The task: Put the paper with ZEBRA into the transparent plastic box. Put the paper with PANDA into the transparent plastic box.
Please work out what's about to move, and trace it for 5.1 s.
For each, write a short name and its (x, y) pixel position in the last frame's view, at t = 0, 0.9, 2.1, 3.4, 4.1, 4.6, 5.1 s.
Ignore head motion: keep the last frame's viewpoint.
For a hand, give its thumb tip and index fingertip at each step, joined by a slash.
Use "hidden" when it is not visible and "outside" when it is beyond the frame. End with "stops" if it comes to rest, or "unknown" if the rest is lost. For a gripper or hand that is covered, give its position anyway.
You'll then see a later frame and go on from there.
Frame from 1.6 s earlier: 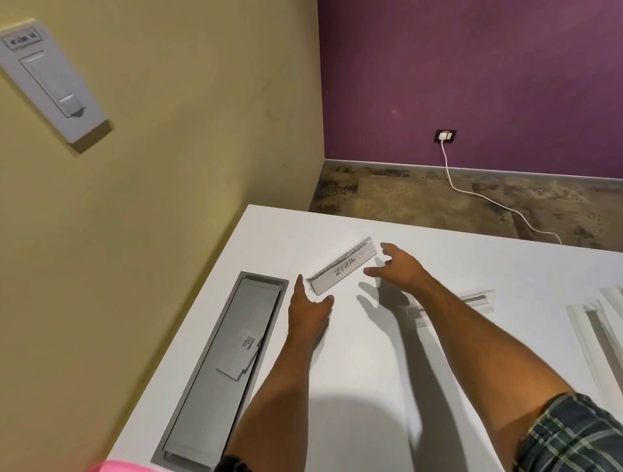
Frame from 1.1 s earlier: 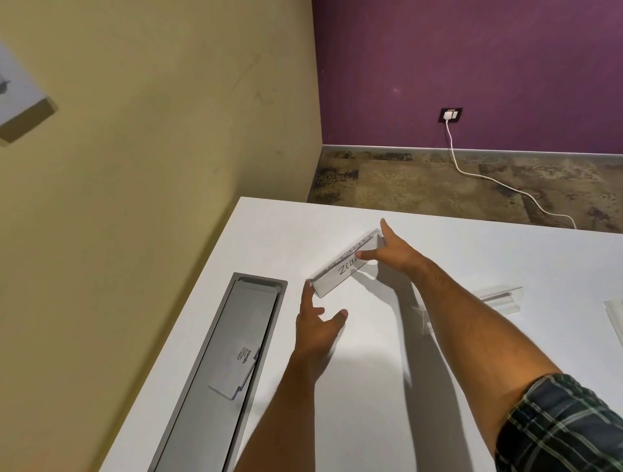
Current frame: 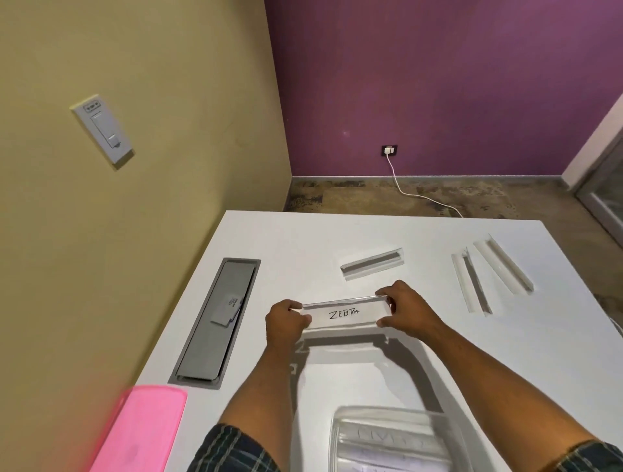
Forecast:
ZEBRA paper name plate: (347, 313) (395, 391) outside outside stops
left hand: (308, 321)/(303, 311) (347, 392)/(345, 372) outside/(352, 462) (352, 461)/(349, 469) (371, 326)/(357, 323) (359, 279)/(343, 267) (361, 268)/(340, 260)
right hand: (379, 329)/(377, 298) (448, 421)/(455, 388) outside/(426, 454) outside (418, 350)/(417, 338) (408, 279)/(415, 267) (396, 244)/(402, 243)

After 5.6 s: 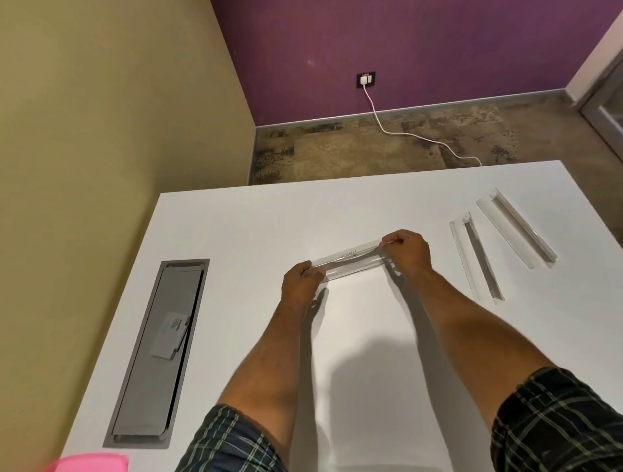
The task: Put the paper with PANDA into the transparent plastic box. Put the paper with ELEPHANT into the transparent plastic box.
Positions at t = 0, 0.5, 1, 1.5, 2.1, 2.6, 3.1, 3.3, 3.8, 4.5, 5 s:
PANDA paper name plate: (349, 260) (341, 304) (302, 369) (313, 405) outside outside outside outside outside outside outside
left hand: (324, 272)/(311, 267) (311, 304)/(292, 293) (272, 359)/(232, 332) (327, 410)/(314, 397) outside outside outside outside outside (434, 407)/(431, 418) (481, 356)/(470, 337)
right hand: (385, 247)/(383, 244) (371, 303)/(384, 302) (339, 425)/(354, 394) outside outside outside outside outside outside (502, 396)/(507, 355) (533, 336)/(545, 310)

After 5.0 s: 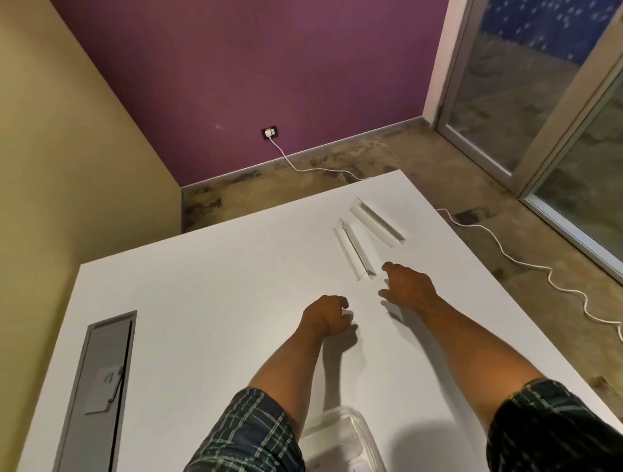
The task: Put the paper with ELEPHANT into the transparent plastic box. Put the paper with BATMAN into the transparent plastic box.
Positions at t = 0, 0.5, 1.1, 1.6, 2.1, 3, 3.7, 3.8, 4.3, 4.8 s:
ELEPHANT paper name plate: (354, 250) (354, 250) (348, 254) (321, 278) (310, 339) outside outside stops
left hand: (348, 314)/(345, 305) (364, 284)/(351, 268) (361, 281)/(349, 269) (323, 286)/(317, 295) (296, 347)/(296, 350) outside outside outside outside (337, 324)/(342, 321)
right hand: (382, 291)/(388, 271) (374, 274)/(381, 265) (367, 267)/(368, 269) (330, 302)/(334, 302) (301, 348)/(316, 328) outside/(314, 455) outside outside (325, 455)/(334, 438) (374, 298)/(375, 295)

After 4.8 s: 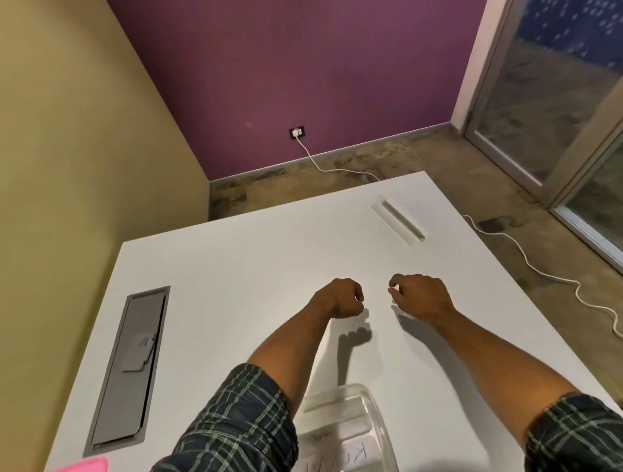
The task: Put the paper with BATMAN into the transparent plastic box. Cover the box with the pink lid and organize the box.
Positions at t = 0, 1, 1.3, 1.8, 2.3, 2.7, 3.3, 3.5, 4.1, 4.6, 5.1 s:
BATMAN paper name plate: (399, 220) (397, 221) (389, 219) (364, 250) (347, 314) (326, 368) (311, 433) (315, 434) (321, 428) (311, 422) (311, 422)
left hand: (355, 307)/(360, 305) (416, 245)/(402, 232) (405, 224)/(389, 228) (363, 258)/(353, 256) (327, 310)/(334, 313) (296, 372)/(314, 371) (275, 455)/(283, 432) (273, 457)/(275, 430) (271, 444)/(275, 421) (278, 411)/(265, 416) outside/(129, 461)
right hand: (392, 287)/(393, 285) (420, 234)/(420, 227) (410, 238)/(410, 239) (368, 269)/(372, 262) (374, 324)/(362, 284) (360, 396)/(345, 358) (344, 453)/(337, 412) (346, 454)/(346, 413) (349, 419)/(353, 408) (329, 416)/(344, 401) (209, 422)/(194, 401)

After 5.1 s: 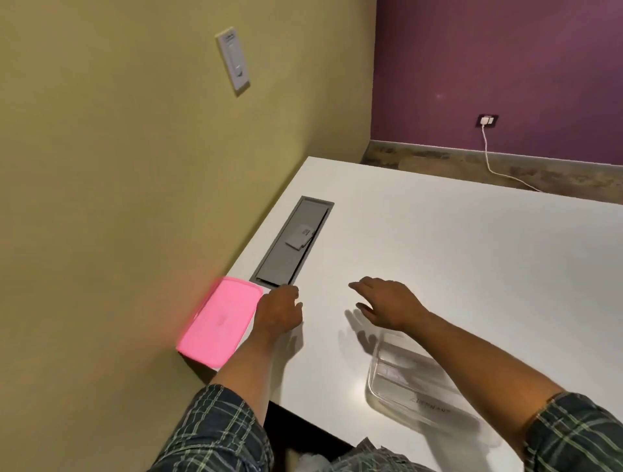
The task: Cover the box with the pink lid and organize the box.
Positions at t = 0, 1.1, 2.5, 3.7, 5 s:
pink plastic lid: (221, 320) (224, 323) (275, 256) (436, 361) (430, 371)
left hand: (296, 303)/(292, 295) (236, 350)/(210, 333) (268, 226)/(262, 237) (388, 324)/(393, 316) (390, 321)/(384, 325)
right hand: (357, 304)/(350, 284) (251, 298)/(256, 294) (291, 261)/(289, 257) (488, 359)/(499, 356) (493, 434)/(484, 402)

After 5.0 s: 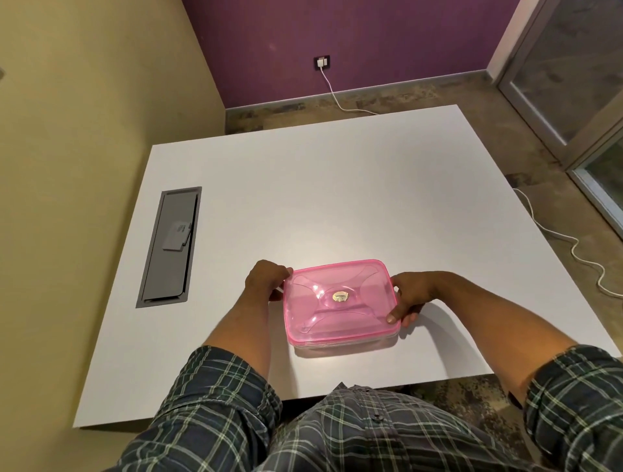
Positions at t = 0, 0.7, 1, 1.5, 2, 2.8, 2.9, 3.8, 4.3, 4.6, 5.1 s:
pink plastic lid: (340, 301) (340, 287) (339, 288) (340, 291) (339, 293) (340, 296) stops
left hand: (290, 277)/(287, 283) (291, 264)/(286, 271) (290, 268)/(288, 272) (286, 272)/(291, 271) (284, 283)/(287, 274) (291, 298)/(292, 278) (291, 298)/(292, 279) (298, 324)/(289, 280) (298, 335)/(287, 266) (298, 334)/(287, 266) (299, 329)/(282, 259)
right hand: (392, 324)/(382, 303) (395, 308)/(386, 281) (394, 310)/(383, 283) (399, 315)/(384, 283) (396, 317)/(382, 282) (391, 329)/(379, 289) (390, 330)/(378, 288) (391, 325)/(378, 296) (390, 333)/(375, 297) (387, 332)/(376, 297) (370, 256)/(386, 274)

